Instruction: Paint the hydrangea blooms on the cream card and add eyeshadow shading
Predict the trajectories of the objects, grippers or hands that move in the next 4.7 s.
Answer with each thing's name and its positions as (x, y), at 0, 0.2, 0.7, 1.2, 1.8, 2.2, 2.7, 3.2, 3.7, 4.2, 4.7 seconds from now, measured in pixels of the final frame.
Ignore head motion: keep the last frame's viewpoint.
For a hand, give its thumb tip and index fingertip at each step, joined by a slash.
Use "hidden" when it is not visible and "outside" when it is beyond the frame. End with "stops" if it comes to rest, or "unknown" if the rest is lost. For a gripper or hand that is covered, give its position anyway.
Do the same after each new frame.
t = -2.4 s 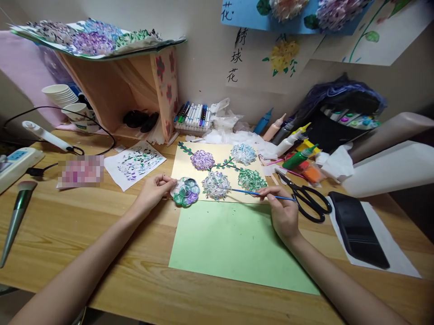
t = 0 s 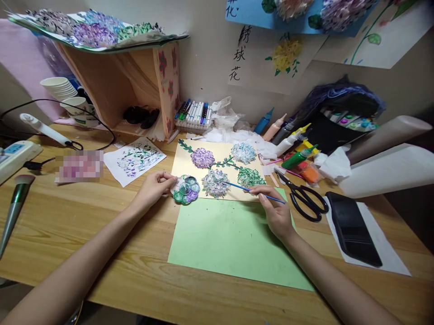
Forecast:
thin blue paintbrush: (252, 191) (255, 189) (229, 205) (223, 202) (259, 190) (259, 194) (257, 190) (253, 185) (256, 181) (241, 198) (220, 205)
right hand: (261, 194)/(253, 193) (262, 194)/(254, 193) (243, 210)/(229, 208) (235, 208)/(221, 205) (264, 192)/(257, 194) (262, 196)/(254, 197) (260, 193)/(251, 194) (259, 188)/(251, 189) (264, 184)/(254, 185) (252, 199)/(241, 196) (230, 212)/(217, 206)

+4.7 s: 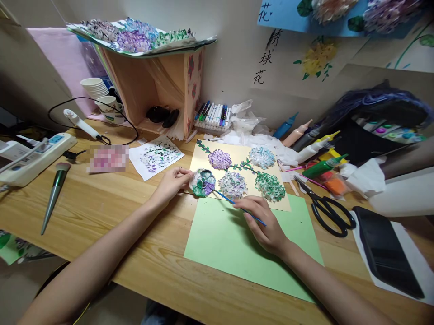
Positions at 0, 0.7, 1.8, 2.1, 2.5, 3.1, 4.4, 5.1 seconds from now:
thin blue paintbrush: (239, 207) (279, 193) (260, 205) (242, 207) (242, 208) (266, 193) (244, 205) (295, 204)
right hand: (248, 215)/(236, 208) (290, 196)/(275, 195) (270, 211)/(256, 205) (251, 216)/(239, 209) (253, 217)/(239, 211) (272, 200)/(259, 198) (253, 213)/(239, 207) (304, 204)/(298, 204)

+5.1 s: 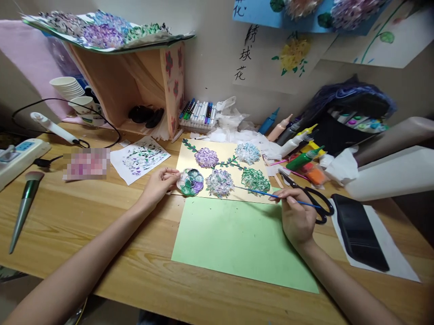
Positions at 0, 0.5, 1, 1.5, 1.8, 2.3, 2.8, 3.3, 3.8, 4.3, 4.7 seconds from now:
thin blue paintbrush: (277, 197) (271, 198) (274, 200) (244, 205) (228, 199) (263, 194) (264, 201) (261, 203) (262, 197) (269, 197) (270, 198)
right hand: (286, 197)/(279, 197) (279, 197)/(272, 197) (282, 199)/(275, 202) (248, 209)/(238, 206) (234, 203)/(224, 200) (269, 197)/(259, 194) (269, 201)/(259, 202) (263, 205)/(252, 202) (268, 199)/(257, 196) (275, 198)/(262, 197) (278, 199)/(266, 200)

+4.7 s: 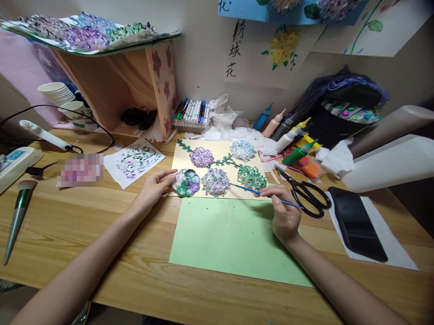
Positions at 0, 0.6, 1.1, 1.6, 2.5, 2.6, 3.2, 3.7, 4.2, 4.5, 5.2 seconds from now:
thin blue paintbrush: (264, 195) (268, 194) (265, 193) (219, 204) (266, 196) (265, 196) (267, 199) (233, 208) (227, 206) stops
right hand: (273, 196)/(261, 198) (277, 195)/(267, 197) (276, 199)/(265, 199) (224, 209)/(212, 203) (271, 199)/(264, 200) (272, 198)/(263, 200) (273, 200)/(264, 201) (241, 216)/(229, 210) (234, 213)/(222, 207) stops

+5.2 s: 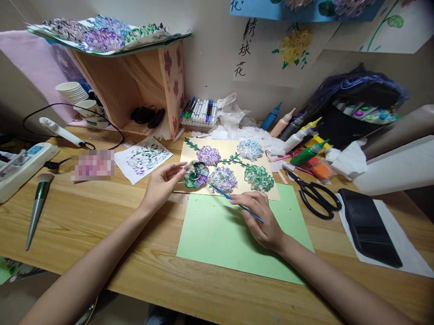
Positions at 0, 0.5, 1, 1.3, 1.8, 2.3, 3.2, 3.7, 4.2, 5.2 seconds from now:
thin blue paintbrush: (237, 203) (250, 198) (251, 189) (253, 186) (231, 195) (247, 178) (245, 170) (233, 185) (227, 184) (261, 165)
right hand: (244, 211)/(231, 204) (259, 203)/(245, 198) (263, 196)/(249, 192) (264, 193)/(250, 188) (242, 201)/(228, 197) (257, 183)/(241, 181) (253, 169)/(241, 175) (242, 186)/(228, 189) (236, 182)/(224, 186) (264, 163)/(250, 172)

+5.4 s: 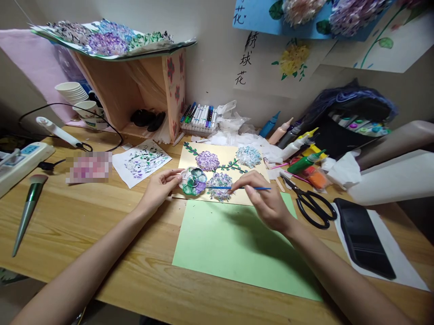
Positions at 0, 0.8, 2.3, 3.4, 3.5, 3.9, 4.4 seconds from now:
thin blue paintbrush: (239, 188) (247, 183) (237, 196) (243, 192) (234, 190) (228, 192) (250, 192)
right hand: (247, 187)/(233, 191) (255, 184)/(239, 189) (247, 194)/(238, 201) (250, 192)/(236, 196) (243, 193)/(230, 194) (235, 192)/(224, 194) (255, 187)/(243, 196)

